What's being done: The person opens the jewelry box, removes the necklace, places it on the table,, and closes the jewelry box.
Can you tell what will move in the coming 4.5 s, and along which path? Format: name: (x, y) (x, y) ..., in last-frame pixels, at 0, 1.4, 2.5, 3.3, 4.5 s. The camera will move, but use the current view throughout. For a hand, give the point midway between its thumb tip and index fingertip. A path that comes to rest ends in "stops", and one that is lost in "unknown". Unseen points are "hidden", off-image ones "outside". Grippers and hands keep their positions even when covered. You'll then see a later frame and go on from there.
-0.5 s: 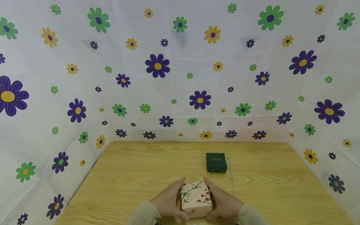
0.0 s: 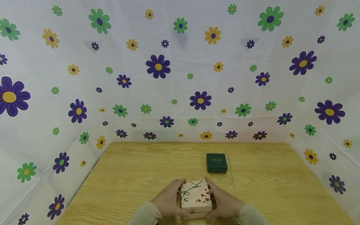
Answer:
floral patterned box lid: (195, 195) (170, 174) (145, 177) stops
cream jewelry box base: (196, 211) (196, 204) stops
left hand: (183, 188) (160, 171) (137, 175) (137, 176) (182, 192)

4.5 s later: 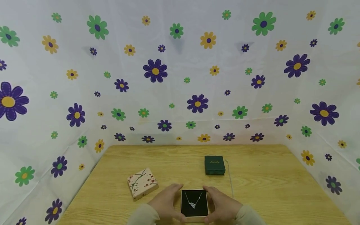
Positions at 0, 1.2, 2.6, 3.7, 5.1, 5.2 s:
silver pendant necklace: (193, 203) (192, 203) (191, 202) (200, 184) (209, 174) (209, 174)
right hand: (195, 195) (192, 189) (186, 198) (195, 179) (210, 165) (210, 166)

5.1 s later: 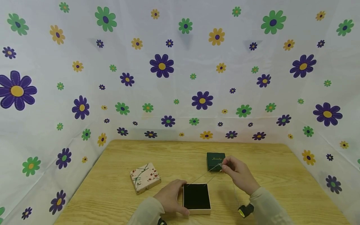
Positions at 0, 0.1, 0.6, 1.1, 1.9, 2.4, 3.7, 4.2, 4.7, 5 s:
black velvet insert pad: (197, 196) (197, 196) (196, 196) (197, 196) (196, 195) (197, 195) (197, 193) (195, 191) (193, 189) (193, 189)
silver pendant necklace: (213, 171) (213, 171) (211, 170) (208, 174) (205, 171) (206, 172) (207, 170) (207, 167) (212, 165) (214, 165)
left hand: (183, 190) (183, 189) (183, 189) (183, 189) (183, 189) (183, 186) (183, 182) (183, 175) (180, 173) (180, 173)
right hand: (214, 162) (214, 162) (213, 161) (205, 161) (201, 157) (201, 159) (202, 156) (205, 151) (212, 148) (214, 149)

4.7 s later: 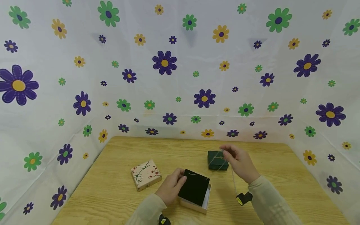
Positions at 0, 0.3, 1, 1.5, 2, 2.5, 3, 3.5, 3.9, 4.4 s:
silver pendant necklace: (214, 163) (215, 164) (217, 161) (220, 159) (225, 156) (228, 156) (231, 158) (238, 157) (217, 155) (218, 144)
left hand: (181, 171) (181, 171) (180, 171) (182, 171) (180, 167) (183, 171) (187, 184) (184, 185) (182, 185) (180, 186)
right hand: (214, 147) (216, 147) (218, 146) (223, 142) (229, 137) (228, 138) (227, 141) (224, 141) (217, 138) (212, 127)

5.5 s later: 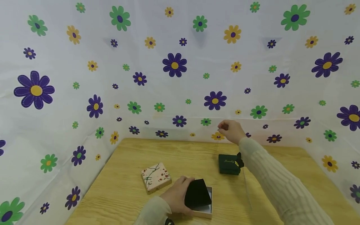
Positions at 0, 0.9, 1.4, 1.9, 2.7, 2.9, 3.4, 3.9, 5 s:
silver pendant necklace: (218, 144) (217, 149) (217, 161) (217, 170) (217, 179) (219, 176) stops
right hand: (211, 128) (212, 137) (211, 152) (210, 173) (211, 191) (210, 185) (205, 188) (202, 191) (202, 191)

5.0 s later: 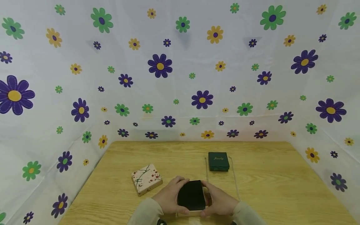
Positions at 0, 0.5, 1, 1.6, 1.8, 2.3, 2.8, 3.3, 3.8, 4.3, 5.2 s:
cream jewelry box base: (192, 201) (192, 200) (191, 200) (191, 200) (191, 200) (190, 200) (190, 200) (190, 200) (190, 200) (191, 200) (201, 182)
black velvet insert pad: (191, 195) (192, 196) (191, 197) (191, 197) (190, 197) (190, 197) (190, 197) (190, 198) (190, 197) (191, 197) (201, 181)
left hand: (184, 188) (184, 190) (185, 190) (184, 191) (184, 191) (183, 190) (184, 189) (184, 189) (183, 188) (177, 190) (149, 174)
right hand: (192, 189) (193, 186) (191, 188) (191, 186) (191, 186) (191, 187) (192, 184) (191, 186) (192, 189) (193, 189) (203, 176)

